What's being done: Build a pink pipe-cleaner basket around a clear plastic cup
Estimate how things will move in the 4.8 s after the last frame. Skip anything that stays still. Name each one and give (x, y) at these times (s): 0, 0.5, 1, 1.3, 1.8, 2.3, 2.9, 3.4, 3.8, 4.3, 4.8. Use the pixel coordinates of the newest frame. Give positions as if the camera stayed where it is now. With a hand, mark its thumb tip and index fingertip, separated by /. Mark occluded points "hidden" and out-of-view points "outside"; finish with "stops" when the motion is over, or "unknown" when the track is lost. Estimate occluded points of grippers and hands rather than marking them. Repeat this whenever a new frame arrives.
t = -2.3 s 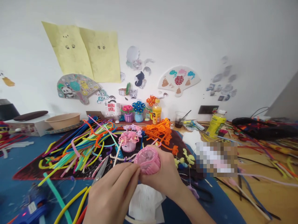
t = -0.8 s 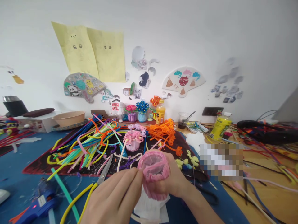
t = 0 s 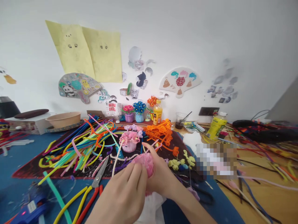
clear plastic cup wrapped in pink pipe cleaners: (145, 167) (145, 165) (146, 165) (145, 166) (144, 167) (148, 168) (151, 175) (149, 161) (150, 161) (149, 169) (149, 176)
pink pipe cleaner: hidden hidden hidden hidden hidden (137, 164) (139, 152) (142, 152) (141, 154) (141, 154) (135, 153)
left hand: (138, 180)/(144, 173) (139, 182)/(144, 175) (139, 177)/(142, 173) (138, 183)/(145, 177) (137, 177)/(136, 192) (140, 173)/(141, 166) (139, 166)/(139, 174) (145, 166)/(147, 165) (146, 166)/(142, 178) (146, 169)/(135, 188) (142, 160)/(133, 181)
right hand: (137, 188)/(141, 145) (138, 174)/(140, 170) (137, 172)/(139, 168) (136, 176)/(140, 168) (135, 177)/(140, 172) (140, 183)/(137, 164) (141, 187)/(141, 167) (137, 178)/(141, 157) (140, 174)/(142, 158) (137, 190)/(141, 171) (140, 191)/(140, 170)

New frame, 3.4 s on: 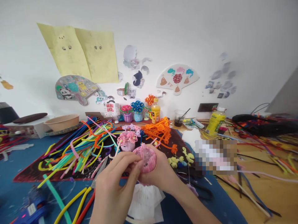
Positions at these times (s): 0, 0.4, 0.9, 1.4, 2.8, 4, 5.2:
clear plastic cup wrapped in pink pipe cleaners: (146, 160) (147, 160) (146, 168) (145, 175) (148, 163) (147, 158) (147, 178)
pink pipe cleaner: (138, 151) (137, 154) (136, 154) (130, 153) (133, 150) (140, 144) (132, 157)
left hand: (141, 165)/(143, 165) (142, 166)/(138, 178) (141, 168)/(130, 188) (136, 160)/(128, 181) (142, 163)/(136, 180) (139, 161)/(135, 174) (134, 150)/(127, 174)
right hand: (134, 178)/(138, 157) (137, 173)/(138, 158) (133, 189)/(138, 170) (136, 191)/(136, 169) (135, 176)/(139, 167) (139, 173)/(138, 144) (141, 190)/(135, 174)

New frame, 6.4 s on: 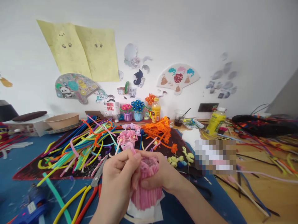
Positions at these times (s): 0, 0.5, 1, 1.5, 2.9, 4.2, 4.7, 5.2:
clear plastic cup wrapped in pink pipe cleaners: (147, 182) (147, 189) (150, 169) (148, 164) (152, 156) (150, 159) (146, 168) (146, 168)
pink pipe cleaner: (138, 158) (134, 168) (141, 150) (141, 146) (142, 143) (125, 144) (130, 147) hidden
left hand: (142, 153)/(136, 178) (132, 147)/(122, 172) (144, 165)/(138, 174) (140, 162)/(134, 176) (147, 156)/(143, 168) (130, 147)/(121, 164) (136, 155)/(131, 167) (131, 160)/(133, 170)
right hand: (140, 191)/(129, 154) (148, 203)/(127, 155) (141, 189)/(139, 136) (142, 182)/(141, 136) (141, 163)/(143, 148) (139, 179)/(144, 140) (141, 190)/(140, 150) (141, 185)/(136, 159)

